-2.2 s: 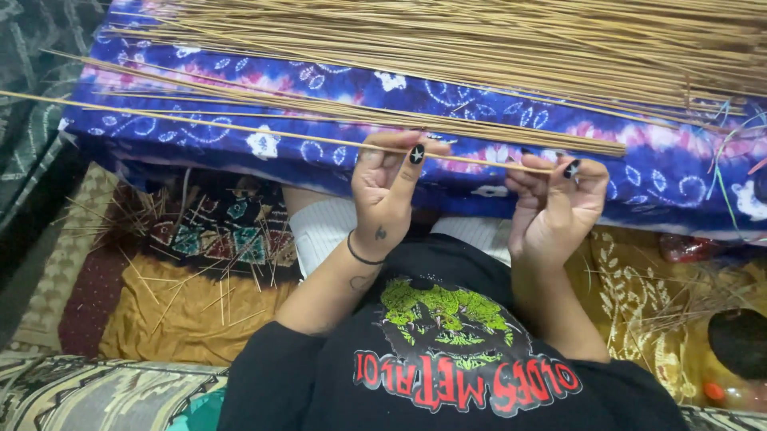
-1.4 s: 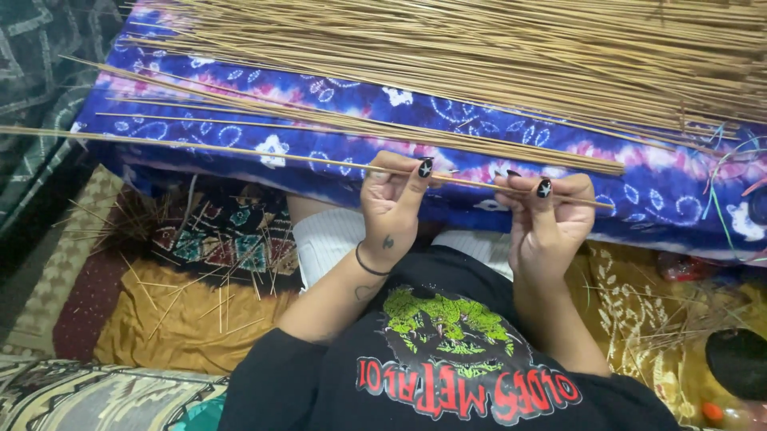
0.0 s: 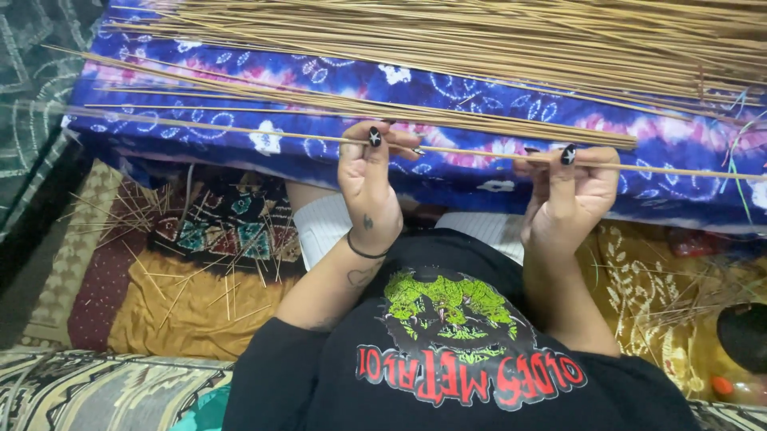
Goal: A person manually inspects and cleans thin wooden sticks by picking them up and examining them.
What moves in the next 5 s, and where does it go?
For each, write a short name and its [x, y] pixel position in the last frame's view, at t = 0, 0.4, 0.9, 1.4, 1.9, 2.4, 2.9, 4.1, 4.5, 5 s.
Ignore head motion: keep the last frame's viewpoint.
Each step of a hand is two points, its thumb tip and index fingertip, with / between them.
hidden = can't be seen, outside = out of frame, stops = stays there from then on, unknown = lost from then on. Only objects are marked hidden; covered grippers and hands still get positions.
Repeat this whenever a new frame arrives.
thin wooden stick: [407, 147] [416, 146] [487, 167] [502, 170] [526, 171] [557, 171] [591, 172] [473, 167] [435, 148] [426, 108]
left hand: [374, 134]/[384, 127] [404, 134]/[402, 129] [425, 145]/[433, 130] [434, 155]/[425, 157] [421, 145]/[417, 149] [426, 144]/[424, 147] [433, 170]/[424, 133] [446, 166]/[439, 162] [426, 152]/[424, 146] [426, 107]/[428, 107]
right hand: [567, 155]/[576, 158] [568, 155]/[580, 155] [529, 164]/[543, 169] [533, 164]/[556, 160] [548, 162]/[568, 169] [533, 154]/[553, 152] [519, 151]/[533, 152] [498, 160]/[513, 160] [556, 150]/[553, 146] [542, 131]/[561, 126]

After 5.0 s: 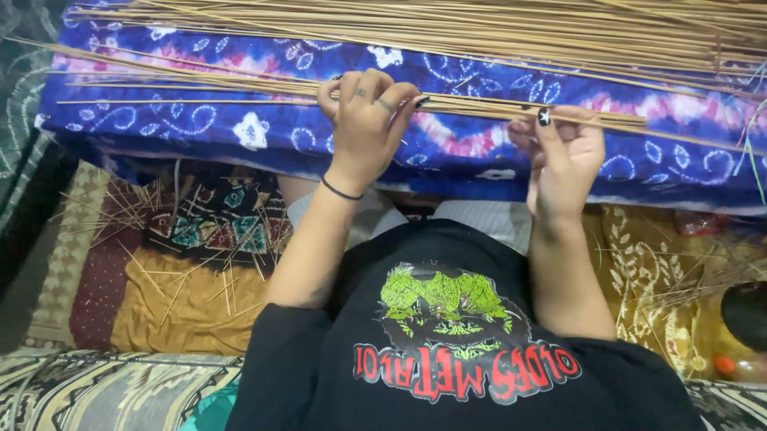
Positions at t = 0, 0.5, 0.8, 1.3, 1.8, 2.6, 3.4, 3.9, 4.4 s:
thin wooden stick: [413, 97] [412, 94] [393, 92] hidden hidden hidden hidden hidden hidden
thin wooden stick: hidden hidden hidden hidden hidden [480, 5] [423, 99] [420, 131] [436, 138]
left hand: [414, 96]/[415, 96] [395, 87]/[395, 88] [380, 92]/[381, 92] [389, 103]/[385, 93] [409, 16]/outside [446, 3]/[432, 7] [405, 101]/[405, 98] [444, 132]/[435, 134] [457, 145]/[455, 130]
right hand: [539, 117]/[559, 111] [684, 111]/[734, 110] [636, 104]/[685, 109] [606, 103]/[641, 98] [504, 12]/outside [526, 7]/[527, 6] [522, 106]/[526, 107] [494, 126]/[506, 130] [517, 135]/[530, 142]

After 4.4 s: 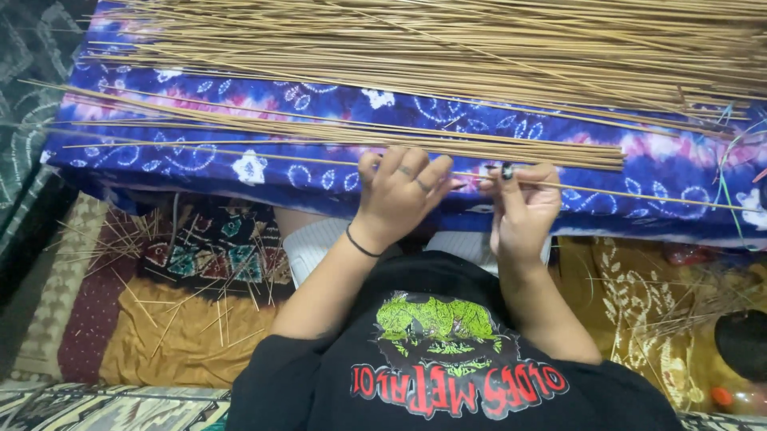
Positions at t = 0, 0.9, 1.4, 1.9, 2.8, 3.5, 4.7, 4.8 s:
thin wooden stick: [429, 171] [300, 177] [289, 181] [301, 183] [394, 181] [472, 184] [499, 186] [496, 173]
left hand: [449, 178]/[447, 164] [435, 178]/[433, 172] [432, 175]/[449, 174] [451, 184]/[439, 187] [434, 181]/[428, 181] [432, 183]/[424, 182] [420, 174]/[402, 173] [388, 161]/[366, 163]
right hand: [507, 169]/[519, 175] [540, 168]/[543, 170] [583, 171]/[574, 175] [517, 181]/[521, 186] [505, 181]/[519, 179] [491, 183]/[505, 182] [506, 176]/[515, 182] [529, 169]/[538, 173]

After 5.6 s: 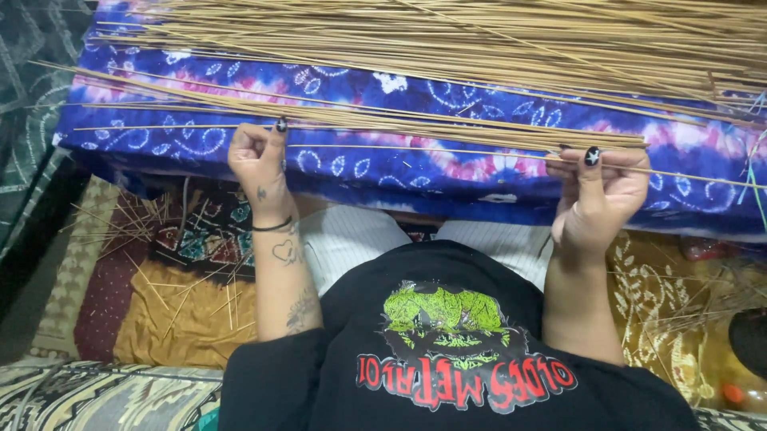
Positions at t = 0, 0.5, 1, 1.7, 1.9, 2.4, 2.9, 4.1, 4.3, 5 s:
thin wooden stick: [533, 157] [508, 165] [507, 186] [493, 164] [488, 162] [456, 161] [410, 158] [389, 132] [395, 132] [384, 118]
left hand: [280, 124]/[270, 146] [329, 135]/[350, 156] [416, 160]/[419, 166] [399, 145]/[400, 129] [370, 140]/[369, 140] [399, 149]/[393, 141] [393, 145]/[381, 150] [449, 171]/[435, 172] [456, 142]/[466, 136] [451, 138]/[457, 126]
right hand: [589, 152]/[607, 157] [538, 159]/[550, 164] [494, 177]/[510, 183] [491, 158]/[503, 160] [508, 157]/[521, 160] [483, 160]/[500, 164] [489, 158]/[501, 164] [565, 146]/[570, 149] [568, 144]/[574, 146] [629, 144]/[624, 135]

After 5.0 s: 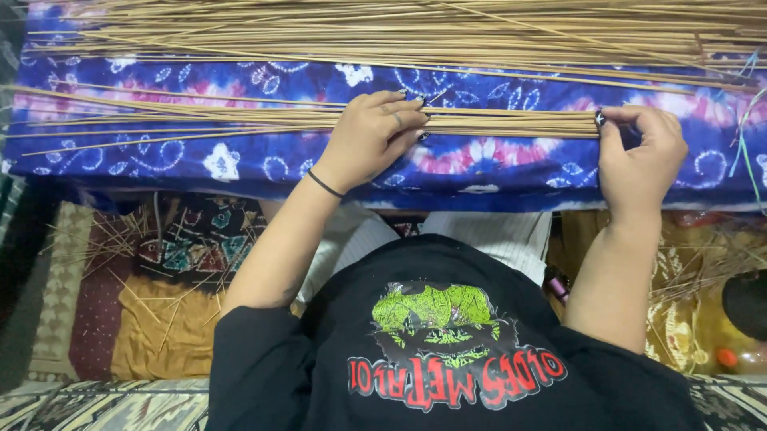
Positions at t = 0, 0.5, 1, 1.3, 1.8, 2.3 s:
thin wooden stick: hidden hidden [321, 61] [316, 82] [339, 152] [298, 170]
left hand: [420, 133]/[426, 119] [421, 122]/[419, 110] [422, 111]/[421, 78] [361, 82]/[380, 86] [408, 161]/[405, 135] [416, 165]/[414, 161]
right hand: [611, 123]/[606, 114] [522, 83]/[524, 67] [528, 54]/[528, 57] [478, 148]/[486, 158] [452, 170]/[465, 169] [470, 163]/[482, 163]

